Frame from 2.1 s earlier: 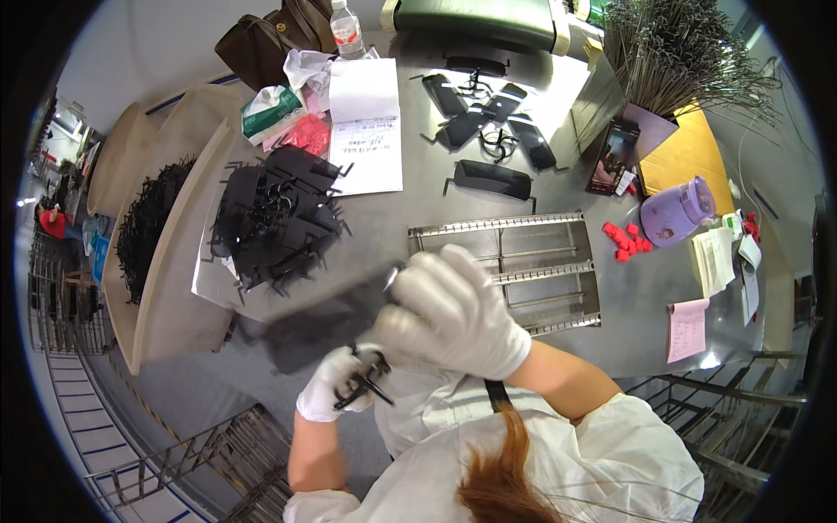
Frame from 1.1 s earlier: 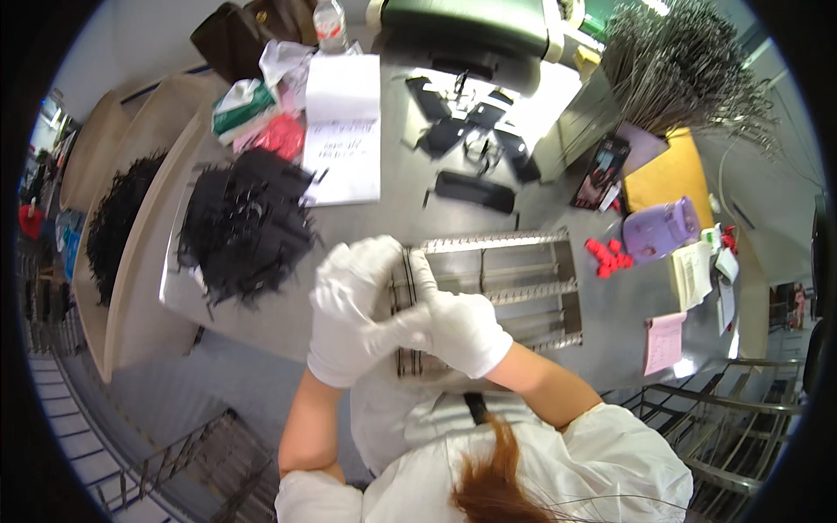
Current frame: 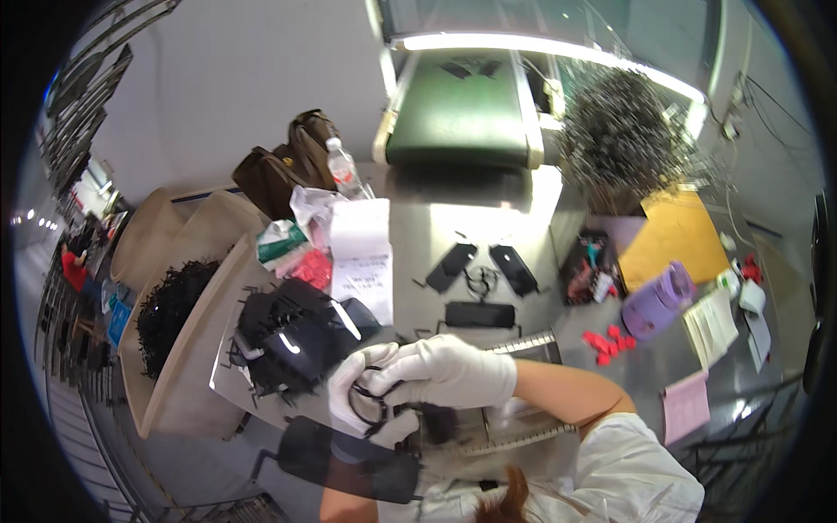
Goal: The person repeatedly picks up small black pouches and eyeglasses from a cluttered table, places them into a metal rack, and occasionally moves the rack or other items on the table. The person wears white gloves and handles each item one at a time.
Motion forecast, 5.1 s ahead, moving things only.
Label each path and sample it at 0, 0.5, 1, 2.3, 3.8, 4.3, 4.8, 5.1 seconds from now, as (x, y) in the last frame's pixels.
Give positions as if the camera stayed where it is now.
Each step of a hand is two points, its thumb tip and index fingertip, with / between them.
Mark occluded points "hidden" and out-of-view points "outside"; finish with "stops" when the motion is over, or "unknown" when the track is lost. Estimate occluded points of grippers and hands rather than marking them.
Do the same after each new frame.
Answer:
black ring runner with lenses: (373, 399) (292, 421) (296, 420) (320, 452) hidden hidden hidden hidden
dark tinted lens: (432, 416) (458, 380) (452, 400) (403, 408) stops
dark tinted lens: (320, 333) (258, 375) (268, 385) (448, 401) (411, 408) stops
dark tinted lens: (347, 460) (259, 473) (270, 468) (259, 426) (424, 408) stops
black ring runner with lenses: (481, 281) (481, 281) (481, 281) (481, 281) (481, 281) (481, 280) (397, 409) (409, 435)
dark tinted lens: (514, 269) (514, 269) (514, 269) (514, 269) (514, 269) (512, 264) (432, 393) (411, 386)
dark tinted lens: (451, 267) (451, 267) (451, 267) (451, 267) (451, 267) (449, 265) (300, 367) (311, 390)
dark tinted lens: (480, 315) (480, 315) (480, 315) (480, 315) (480, 315) (480, 317) (376, 491) (443, 479)
left hand: (399, 392)/(353, 354) (301, 420)/(268, 372) (294, 434)/(276, 382) (281, 467)/(345, 438) (326, 388)/(312, 368) (393, 398)/(371, 367) (344, 386)/(380, 369) (404, 430)/(373, 397)
right hand: (408, 381)/(384, 357) (451, 396)/(451, 367) (460, 399)/(448, 397) (456, 426)/(442, 395) (426, 417)/(462, 360) (475, 272)/(479, 271) (426, 413)/(423, 371) (427, 434)/(422, 383)

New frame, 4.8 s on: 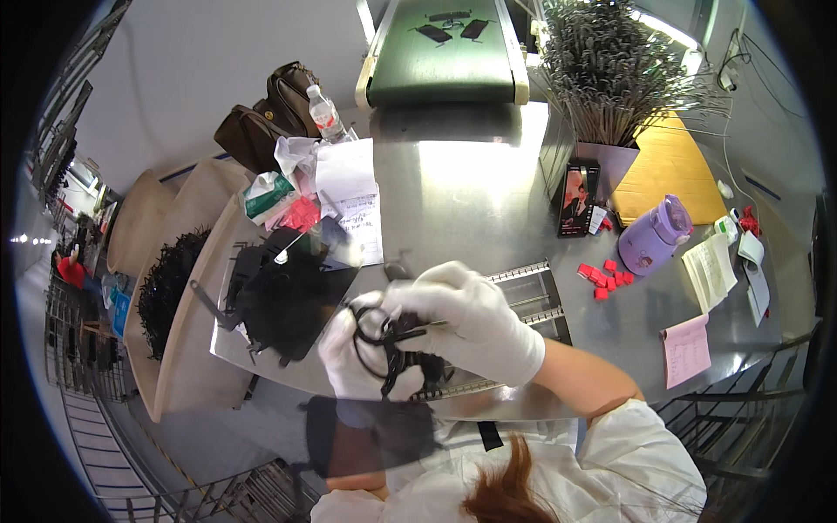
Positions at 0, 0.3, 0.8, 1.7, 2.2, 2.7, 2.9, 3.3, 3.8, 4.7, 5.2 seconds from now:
black ring runner with lenses: (386, 343) (401, 373) (311, 359) (310, 388) (371, 392) (388, 403) (172, 318) hidden hidden hidden hidden
dark tinted lens: (418, 320) (398, 316) (458, 337) (420, 343) stops
dark tinted lens: (281, 303) (296, 327) (292, 308) (475, 331) (439, 339) (434, 341) stops
dark tinted lens: (370, 435) (440, 420) (253, 405) (244, 364) (306, 344) (438, 393) (498, 313) (467, 336) (438, 339) stops
black ring runner with lenses: hidden hidden hidden hidden hidden hidden (273, 281) (281, 281) (264, 273) (351, 364) (311, 355)
dark tinted lens: hidden hidden hidden hidden hidden hidden hidden hidden (281, 230) (415, 336) (471, 334)
dark tinted lens: hidden hidden hidden hidden hidden hidden hidden hidden hidden (307, 444) (260, 415)
left hand: (329, 321)/(366, 300) (393, 364)/(359, 329) (296, 368)/(280, 316) (264, 381)/(334, 373) (329, 366)/(404, 374) (427, 429)/(416, 402) (216, 342)/(169, 344) (277, 263)/(258, 264) (257, 257)/(255, 259) (338, 369)/(333, 329) (284, 373)/(278, 313)
right hand: (415, 344)/(407, 297) (421, 370)/(411, 314) (454, 338)/(453, 313) (478, 333)/(466, 315) (434, 350)/(460, 295) (462, 402)/(408, 350) (498, 322)/(486, 315) (459, 345)/(467, 318) (473, 339)/(491, 276) (433, 354)/(428, 300) (461, 331)/(471, 306)

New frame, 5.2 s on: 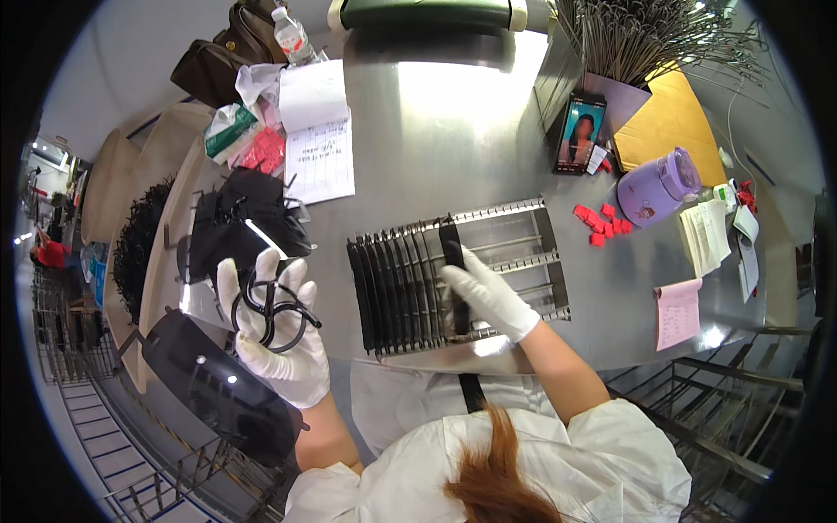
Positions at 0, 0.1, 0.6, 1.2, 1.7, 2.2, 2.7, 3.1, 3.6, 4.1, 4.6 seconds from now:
black ring runner with lenses: (272, 311) (285, 319) (358, 382) (326, 330) (369, 360) (346, 349) (364, 356) hidden hidden hidden hidden
dark tinted lens: (455, 277) (451, 277) (440, 280) (426, 285) stops
dark tinted lens: (242, 246) (251, 248) (385, 270) (475, 270) (439, 282) stops
dark tinted lens: (222, 388) (228, 393) (249, 384) (231, 322) (286, 309) (499, 258) (473, 277) (485, 272) (455, 279) stops
black ring runner with lenses: hidden hidden hidden hidden hidden (240, 228) (240, 228) (240, 228) (206, 234) (374, 295) (295, 296)
dark tinted lens: hidden hidden hidden hidden hidden hidden hidden hidden (228, 156) (446, 218) (493, 266)
left hand: (237, 343)/(230, 266) (250, 348)/(239, 268) (363, 431)/(391, 317) (257, 346)/(348, 253) (312, 348)/(405, 317) (368, 352)/(323, 301) (361, 356)/(344, 325) (155, 252)/(143, 254) (214, 227)/(206, 219) (364, 319)/(316, 280) (268, 312)/(252, 235)
right hand: (445, 275)/(454, 244) (430, 284)/(460, 242) (432, 337)/(438, 244) (474, 266)/(469, 243) (443, 306)/(474, 233) (507, 269)/(480, 231) (454, 278)/(480, 241) (459, 275)/(500, 232) (481, 261)/(509, 204) (431, 264)/(456, 176) (494, 246)/(479, 232)

